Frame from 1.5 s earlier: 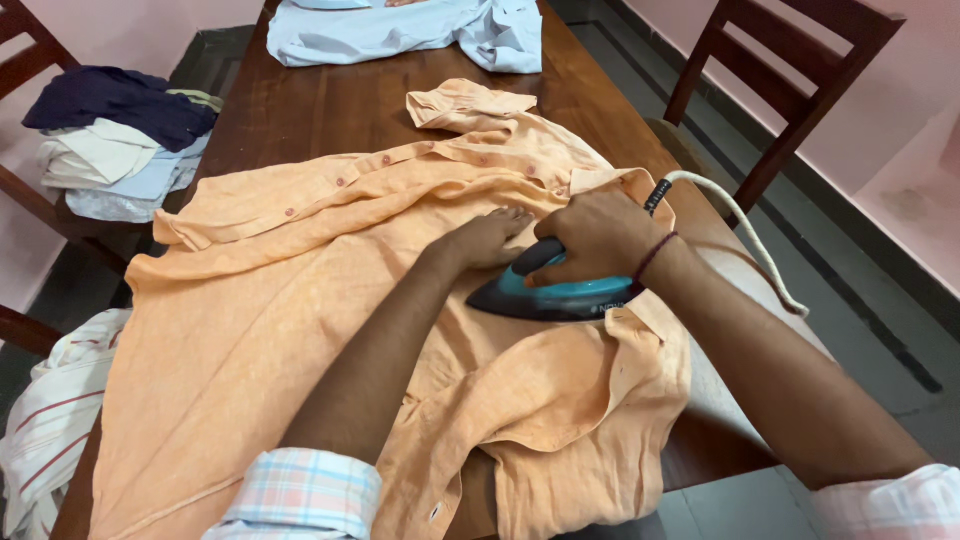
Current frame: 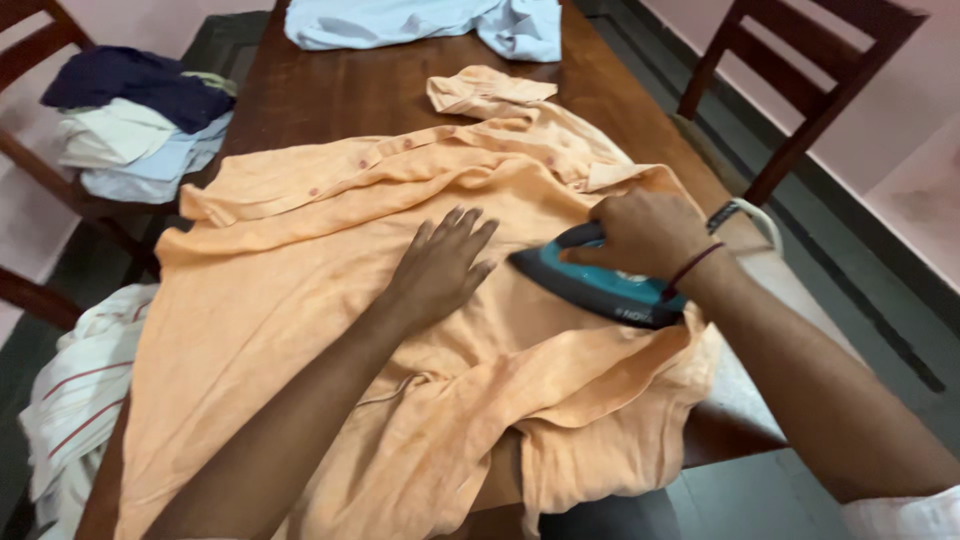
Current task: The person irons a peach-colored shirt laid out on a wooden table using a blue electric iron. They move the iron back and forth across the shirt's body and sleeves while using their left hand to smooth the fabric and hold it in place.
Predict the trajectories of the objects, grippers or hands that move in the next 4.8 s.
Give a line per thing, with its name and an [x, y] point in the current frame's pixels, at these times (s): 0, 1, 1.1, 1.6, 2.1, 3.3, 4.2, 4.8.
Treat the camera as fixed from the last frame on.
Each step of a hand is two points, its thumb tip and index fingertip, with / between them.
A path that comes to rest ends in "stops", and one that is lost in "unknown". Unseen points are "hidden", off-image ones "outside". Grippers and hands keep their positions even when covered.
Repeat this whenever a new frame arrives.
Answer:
blue electric iron: [603, 280] [626, 233] [622, 235] [573, 276] [443, 311] [441, 318] [480, 264] [472, 249]
peach button-up shirt: [427, 315] [429, 313] [428, 314] [421, 317] [417, 338] [417, 336] [419, 336] [422, 322]
left hand: [488, 266]/[489, 222] [442, 265]/[441, 223] [437, 269]/[435, 229] [375, 337]/[372, 291] [295, 380]/[281, 333] [222, 408]/[219, 341] [260, 259]/[274, 243] [296, 280]/[299, 244]
right hand: [564, 259]/[600, 238] [586, 209]/[628, 192] [584, 208]/[622, 192] [535, 255]/[572, 233] [400, 305]/[443, 265] [402, 317]/[432, 280] [439, 254]/[473, 219] [434, 238]/[468, 213]

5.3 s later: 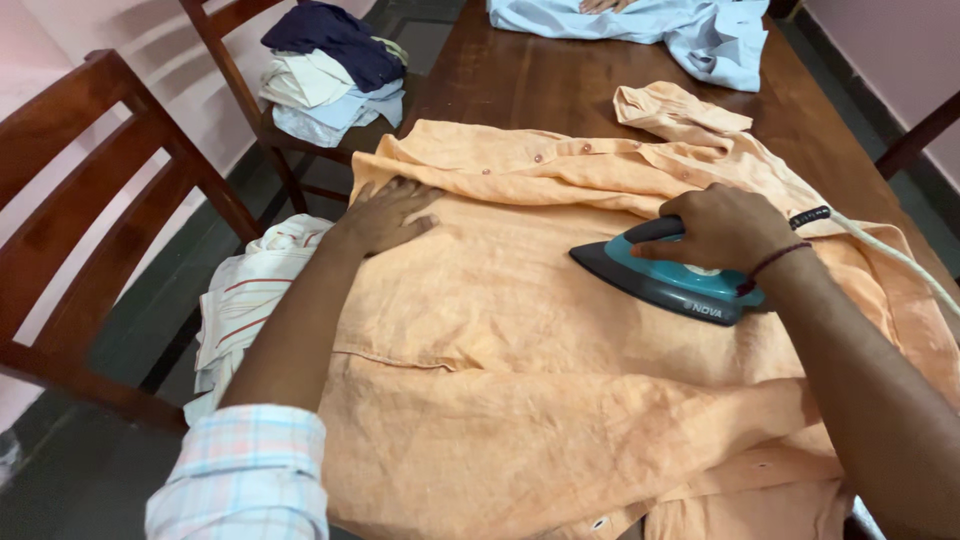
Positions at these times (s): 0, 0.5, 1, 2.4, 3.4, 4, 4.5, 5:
blue electric iron: [667, 276] [667, 271] [669, 273] [692, 335] [663, 315] [637, 289] [650, 350] [622, 370]
left hand: [437, 222]/[439, 188] [401, 243]/[414, 215] [395, 251]/[401, 211] [472, 255]/[468, 214] [515, 348]/[506, 281] [481, 376]/[468, 294] [456, 371]/[439, 295] [449, 381]/[435, 299]
right hand: [637, 256]/[669, 230] [638, 253]/[668, 235] [638, 253]/[673, 241] [668, 324]/[693, 281] [632, 295]/[665, 266] [604, 272]/[633, 243] [623, 337]/[651, 309] [595, 367]/[622, 328]

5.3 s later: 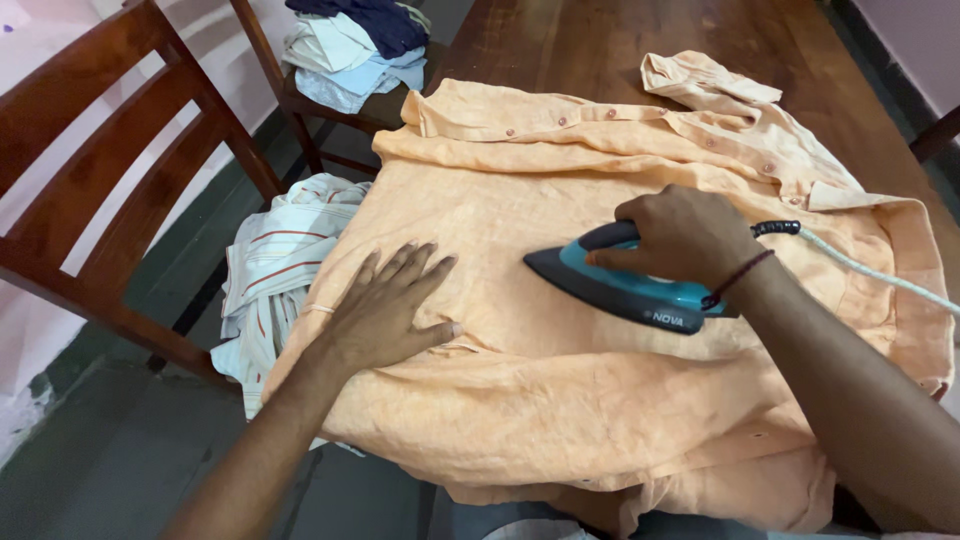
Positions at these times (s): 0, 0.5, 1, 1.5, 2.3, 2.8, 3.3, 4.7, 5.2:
blue electric iron: [627, 280] [667, 263] [711, 277] [745, 322] [807, 312] [808, 262] [829, 308] [816, 253] [821, 242]
left hand: [456, 331]/[448, 258] [453, 331]/[447, 261] [545, 259]/[555, 227] [603, 232]/[602, 193] [595, 226]/[596, 187] [593, 228]/[594, 182] [589, 229]/[591, 182] [586, 234]/[587, 187] [586, 234]/[586, 188]
right hand: [593, 263]/[628, 237] [630, 236]/[674, 219] [676, 249]/[718, 229] [720, 310]/[751, 285] [770, 275]/[818, 271] [773, 227]/[821, 225] [804, 291]/[830, 273] [789, 229]/[822, 221] [792, 220]/[826, 213]

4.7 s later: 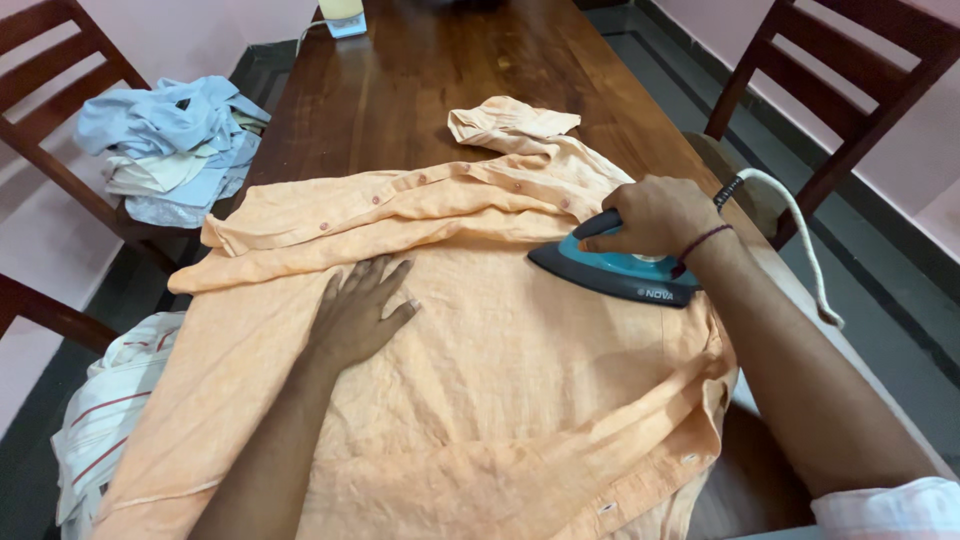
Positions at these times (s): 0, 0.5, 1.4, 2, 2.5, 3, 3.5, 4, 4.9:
blue electric iron: [617, 266] [618, 254] [560, 349] [597, 276] [601, 267] [572, 334] [548, 338] [559, 344] [547, 258]
left hand: [416, 309]/[405, 260] [416, 308]/[406, 260] [415, 310]/[404, 261] [411, 312]/[403, 264] [411, 314]/[406, 265] [412, 315]/[407, 265] [412, 346]/[415, 299] [435, 387]/[429, 332] [427, 388]/[418, 333]
right hand: [582, 253]/[615, 232] [582, 243]/[615, 224] [532, 343]/[560, 309] [564, 258]/[592, 233] [564, 245]/[589, 216] [535, 322]/[564, 294] [512, 326]/[544, 298] [528, 331]/[552, 303] [513, 242]/[535, 212]

